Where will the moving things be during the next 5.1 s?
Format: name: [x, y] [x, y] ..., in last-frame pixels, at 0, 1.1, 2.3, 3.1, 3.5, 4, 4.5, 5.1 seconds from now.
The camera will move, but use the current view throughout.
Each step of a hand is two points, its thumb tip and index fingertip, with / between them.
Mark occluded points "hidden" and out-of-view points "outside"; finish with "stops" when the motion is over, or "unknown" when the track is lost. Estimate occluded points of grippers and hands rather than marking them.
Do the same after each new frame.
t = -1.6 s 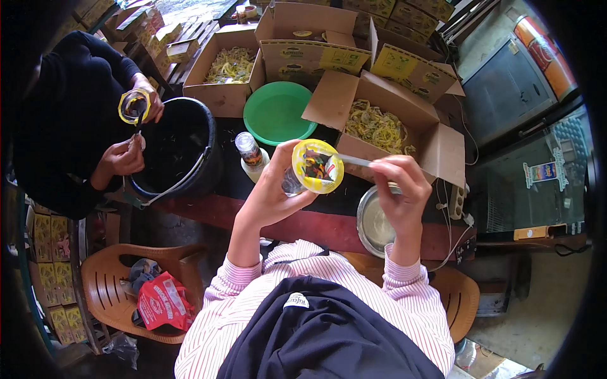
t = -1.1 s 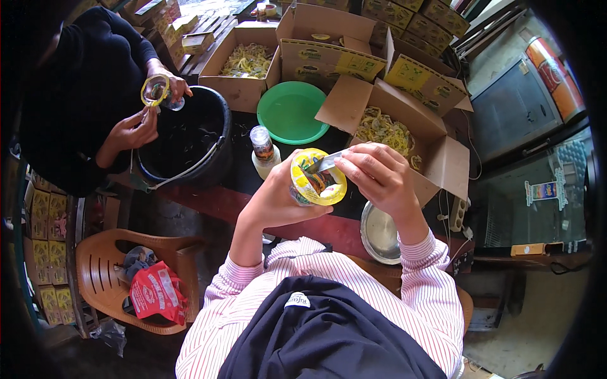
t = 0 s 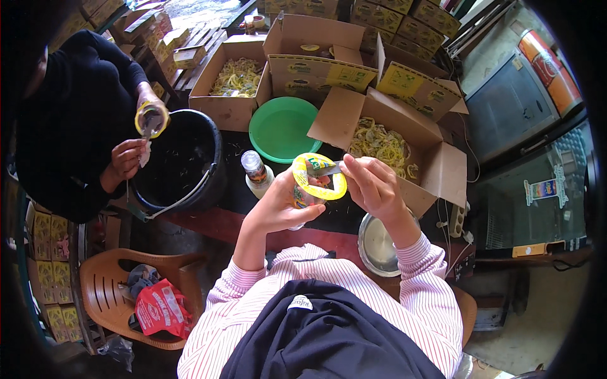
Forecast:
clear plastic cup with yellow rim: [314, 182] [320, 200] [373, 163] [395, 149] [390, 145] [391, 146] [396, 156] [394, 141]
small metal knife: [328, 171] [331, 181] [389, 147] [405, 138] [406, 130] [404, 136] [406, 141] [408, 140]
yellow film lid: [317, 169] [335, 179] [394, 141] [416, 137] [411, 132] stops
left hand: [322, 210]/[323, 172] [315, 225]/[334, 192] [378, 186]/[387, 165] [397, 146]/[410, 157] [390, 147]/[394, 137] [397, 164]/[399, 141] [398, 173]/[406, 162] [394, 156]/[396, 131]
right hand: [347, 174]/[343, 154] [348, 182]/[349, 163] [399, 155]/[408, 130] [410, 146]/[425, 121] [410, 141]/[424, 117] [411, 144]/[421, 124] [411, 146]/[421, 127] [415, 146]/[427, 122]

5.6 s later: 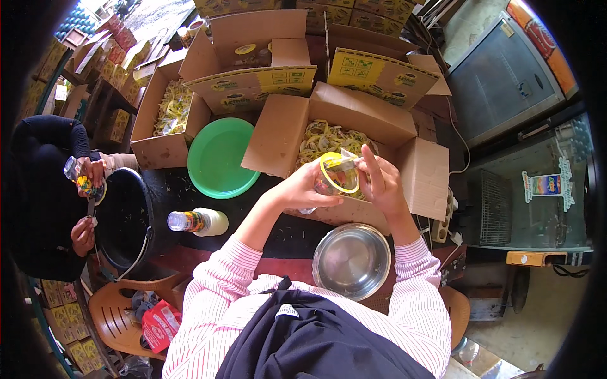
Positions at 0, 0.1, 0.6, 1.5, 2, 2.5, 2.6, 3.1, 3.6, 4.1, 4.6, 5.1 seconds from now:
clear plastic cup with yellow rim: [334, 178] [333, 177] [326, 173] [330, 175] [335, 181] [335, 185] [335, 187] [341, 174] [342, 179] [338, 197] [330, 205] [337, 184]
small metal knife: [345, 166] [346, 166] [348, 169] [352, 174] [341, 173] [341, 176] [341, 178] [347, 166] [346, 170] [349, 179] hidden hidden
yellow film lid: [348, 157] [349, 157] [343, 148] [339, 159] [345, 164] [348, 167] [348, 168] [357, 160] [355, 168] [356, 179] [356, 178] [361, 169]
left hand: [341, 201]/[345, 162] [339, 201]/[344, 162] [335, 193]/[336, 152] [336, 199]/[335, 153] [337, 205]/[341, 160] [337, 212]/[348, 168] [335, 214]/[350, 177] [336, 195]/[342, 157] [346, 202]/[348, 165] [344, 215]/[356, 194] [330, 208]/[357, 204] [343, 197]/[350, 167]
right hand: [358, 167]/[361, 144] [359, 167]/[364, 143] [369, 165]/[369, 155] [367, 186]/[362, 176] [361, 186]/[356, 173] [360, 188]/[357, 175] [359, 188]/[357, 175] [367, 168]/[371, 167] [363, 170]/[368, 168] [357, 181]/[363, 175] [355, 187]/[360, 180] [363, 174]/[364, 168]

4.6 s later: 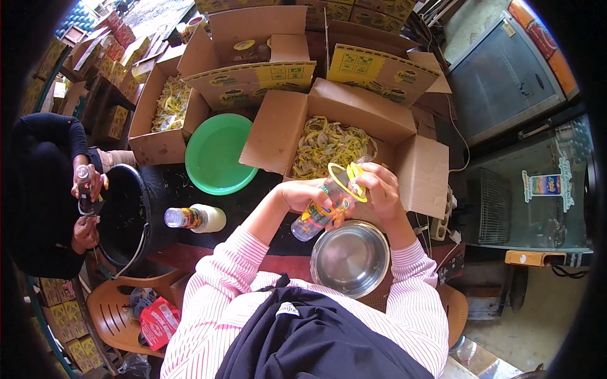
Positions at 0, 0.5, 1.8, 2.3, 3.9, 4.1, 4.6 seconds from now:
clear plastic cup with yellow rim: [328, 202] [336, 181] [326, 209] [328, 214] [338, 204] [334, 203] [308, 221]
small metal knife: hidden hidden hidden hidden [347, 183] [352, 190] [357, 198]
yellow film lid: [355, 174] [359, 165] [349, 175] [350, 175] [364, 174] [383, 143] hidden
left hand: [329, 205]/[355, 201] [341, 194]/[348, 163] [319, 211]/[354, 218] [314, 204]/[359, 225] [337, 232]/[359, 206] [329, 241]/[352, 195] [313, 247]/[320, 200]
right hand: [354, 183]/[359, 177] [361, 170]/[362, 164] [345, 193]/[353, 184] [347, 194]/[354, 185] [361, 179]/[372, 173] [380, 153]/[383, 130] [354, 207]/[367, 186]

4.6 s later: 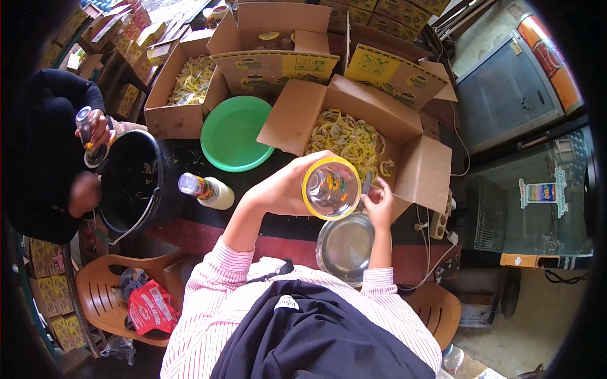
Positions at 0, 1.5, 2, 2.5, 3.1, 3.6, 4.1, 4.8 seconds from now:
clear plastic cup with yellow rim: [331, 188] [125, 197] [123, 200] [124, 196] [124, 206] [150, 186] [184, 191] [206, 182]
small metal knife: [368, 183] [343, 220] hidden hidden [327, 225] stops
left hand: [332, 215]/[344, 169] [115, 200]/[119, 185] [115, 202]/[125, 187] [111, 203]/[125, 185] [117, 201]/[130, 182] [165, 232]/[160, 201] [216, 201]/[196, 176] [218, 211]/[195, 185]
right hand: [362, 196]/[375, 177] [342, 220]/[352, 214] [341, 217]/[352, 212] [339, 217]/[357, 211] [145, 213]/[143, 178] [182, 168]/[184, 131] [199, 191]/[201, 152] [213, 194]/[223, 170]

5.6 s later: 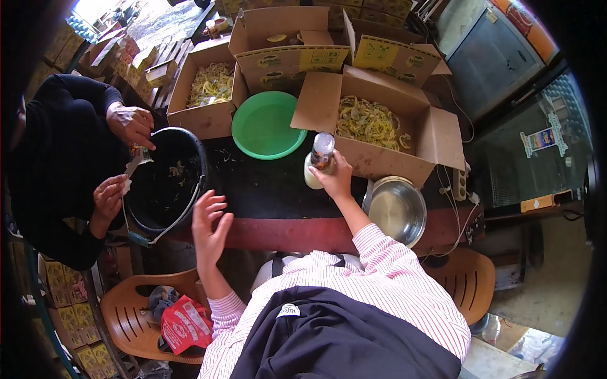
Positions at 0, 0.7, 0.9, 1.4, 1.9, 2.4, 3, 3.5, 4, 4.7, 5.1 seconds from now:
small metal knife: [368, 196] [368, 196] [368, 196] [368, 196] [368, 196] [368, 196] [368, 196] [368, 196] [368, 196] [225, 137] [172, 164]
clear plastic cup with yellow lemon lid: hidden hidden hidden hidden [336, 66] [335, 65] [286, 25] [250, 187] [156, 181] [173, 172] [177, 172]
left hand: [230, 215]/[213, 192] [191, 186]/[178, 183] [193, 189]/[180, 186] [192, 195]/[181, 191] [188, 195]/[180, 193] [191, 197]/[182, 194] [205, 188]/[179, 177] [273, 203]/[243, 150] [161, 171]/[135, 166] [194, 172]/[161, 156] [196, 173]/[164, 157]
right hand: [311, 169]/[327, 150] [352, 103]/[354, 86] [320, 40]/[321, 30] [299, 71]/[298, 72] [328, 57]/[342, 55] [334, 72]/[341, 55] [290, 38]/[282, 4] [262, 213]/[272, 143] [371, 197]/[382, 197] [258, 146]/[247, 128] [188, 166]/[173, 163]

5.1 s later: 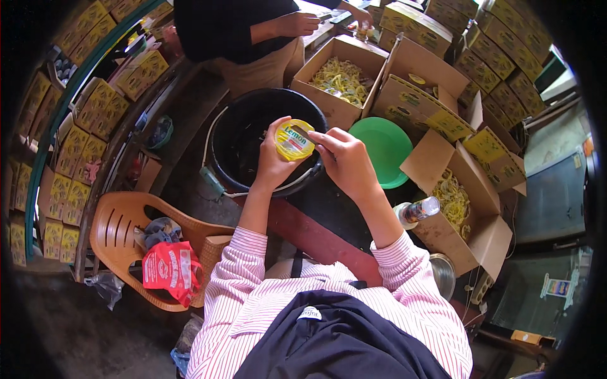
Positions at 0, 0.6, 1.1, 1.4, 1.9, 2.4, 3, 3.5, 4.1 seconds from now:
small metal knife: [304, 134] [296, 133] [311, 140] [328, 131] [304, 127] [289, 128] [292, 134] [301, 143] [362, 180]
clear plastic cup with yellow lemon lid: [294, 141] [297, 143] [291, 136] [289, 136] [288, 137] [289, 139] [291, 140] [286, 138] [282, 146]
left hand: [312, 154]/[290, 118] [312, 156]/[293, 119] [311, 147]/[284, 114] [305, 148]/[271, 115] [309, 143]/[257, 113] [310, 144]/[263, 115] [314, 147]/[264, 114] [305, 145]/[259, 114] [298, 146]/[274, 114]
right hand: [321, 148]/[311, 134] [315, 145]/[303, 135] [338, 154]/[322, 142] [347, 143]/[337, 132] [319, 139]/[310, 125] [308, 145]/[299, 132] [310, 145]/[300, 138] [324, 158]/[312, 149] [371, 194]/[370, 178]

